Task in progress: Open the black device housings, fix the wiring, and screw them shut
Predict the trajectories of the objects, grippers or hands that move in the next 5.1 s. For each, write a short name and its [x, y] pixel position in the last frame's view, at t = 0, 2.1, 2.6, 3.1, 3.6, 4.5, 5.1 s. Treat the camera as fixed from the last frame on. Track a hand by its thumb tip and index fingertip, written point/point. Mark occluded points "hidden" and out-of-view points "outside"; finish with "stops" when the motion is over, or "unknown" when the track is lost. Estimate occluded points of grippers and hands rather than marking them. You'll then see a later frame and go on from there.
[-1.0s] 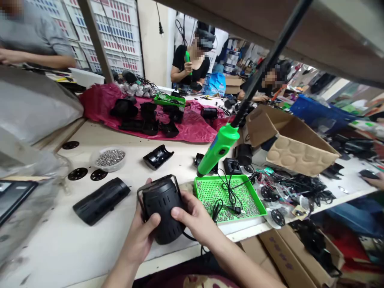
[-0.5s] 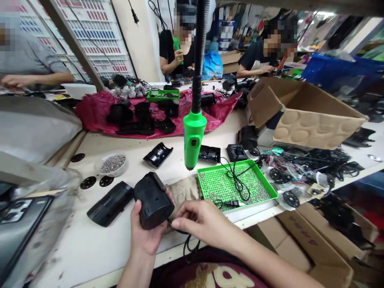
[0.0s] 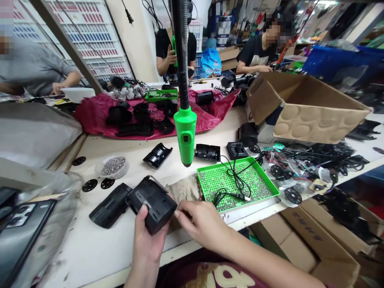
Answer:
black device housing with bracket and cord: [152, 204] hidden [158, 212] [159, 213] [160, 214] [152, 210] [158, 211]
green electric screwdriver: [185, 136] [171, 143] [202, 166] [184, 168] [186, 168] [176, 211] [203, 199]
right hand: [176, 212]/[178, 214] [163, 136]/[163, 139] [211, 191]/[179, 158] [188, 184]/[166, 166] [193, 191]/[165, 162] [211, 254]/[160, 192] [216, 229]/[176, 195]

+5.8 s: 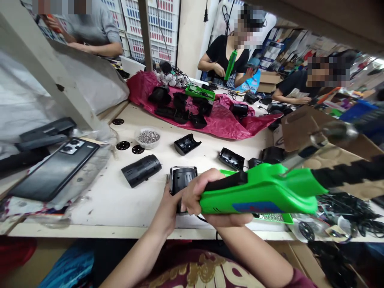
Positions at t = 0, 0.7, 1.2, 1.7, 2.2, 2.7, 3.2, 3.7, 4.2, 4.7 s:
black device housing with bracket and cord: [183, 186] [167, 201] [161, 205] [174, 200] [175, 195] [171, 199] [182, 199] [178, 199] stops
green electric screwdriver: [255, 195] [287, 183] [243, 118] [243, 118] [243, 118] [243, 118] [293, 180] [226, 156] [230, 159] [233, 161]
left hand: [190, 185]/[186, 176] [167, 196]/[165, 187] [164, 200]/[157, 188] [181, 196]/[163, 181] [182, 193]/[161, 177] [173, 191]/[162, 178] [188, 189]/[176, 178] [185, 186]/[175, 179] unknown
right hand: [258, 225]/[201, 190] [308, 211]/[251, 161] [186, 207]/[185, 209] [188, 188]/[184, 189] [179, 191]/[176, 191] [247, 191]/[283, 170] [253, 179]/[242, 159] [198, 163]/[191, 153] unknown

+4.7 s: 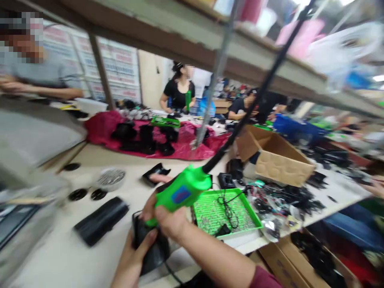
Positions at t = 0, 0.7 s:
green electric screwdriver: [180, 192] [198, 202]
right hand: [149, 218]/[149, 188] [181, 213]/[174, 187]

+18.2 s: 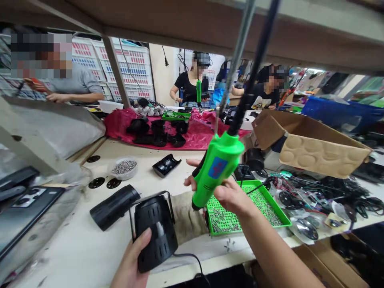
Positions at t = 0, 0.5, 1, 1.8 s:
black device housing with bracket and cord: [154, 233] [162, 232] [160, 233] [169, 231]
green electric screwdriver: [215, 170] [252, 173] [230, 174] [238, 201]
left hand: [151, 226]/[153, 218] [165, 224]/[155, 213] [170, 227]/[153, 216] [175, 221]/[168, 210]
right hand: [210, 193]/[193, 174] [243, 191]/[212, 164] [229, 184]/[202, 169] [239, 211]/[200, 182]

